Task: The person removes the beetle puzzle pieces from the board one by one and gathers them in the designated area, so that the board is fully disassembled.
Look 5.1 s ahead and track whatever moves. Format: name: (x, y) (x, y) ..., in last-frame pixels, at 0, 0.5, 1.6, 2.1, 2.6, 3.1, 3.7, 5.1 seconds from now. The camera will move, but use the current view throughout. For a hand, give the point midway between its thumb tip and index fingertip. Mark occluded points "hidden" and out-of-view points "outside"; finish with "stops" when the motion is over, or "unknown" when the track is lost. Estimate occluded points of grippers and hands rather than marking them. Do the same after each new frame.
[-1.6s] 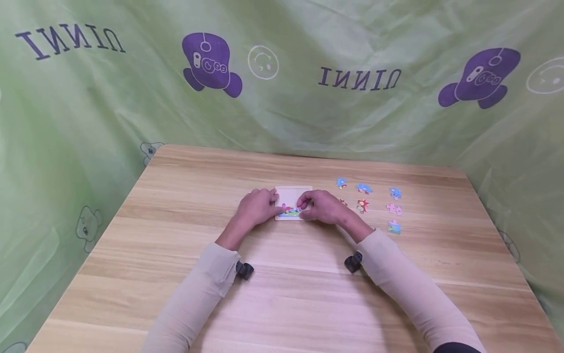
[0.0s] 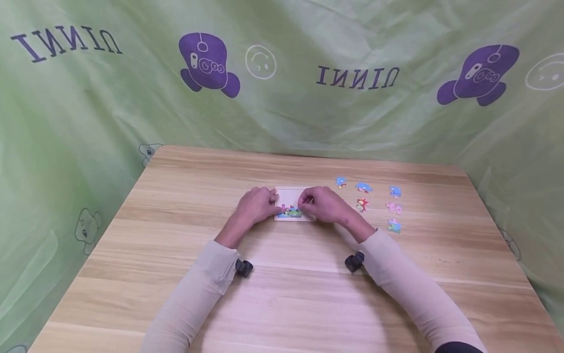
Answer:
green and blue puzzle piece: (294, 211) (319, 212) (356, 223) stops
right hand: (300, 208) (325, 208) (364, 220) (366, 221) (360, 219) (336, 212) (297, 207) (283, 210)

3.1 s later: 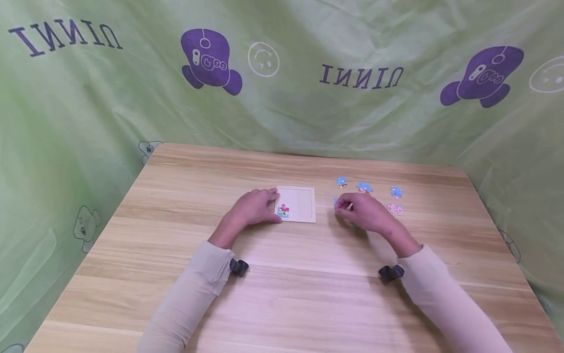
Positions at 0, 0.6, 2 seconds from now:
right hand: (337, 212) (298, 207) (284, 209)

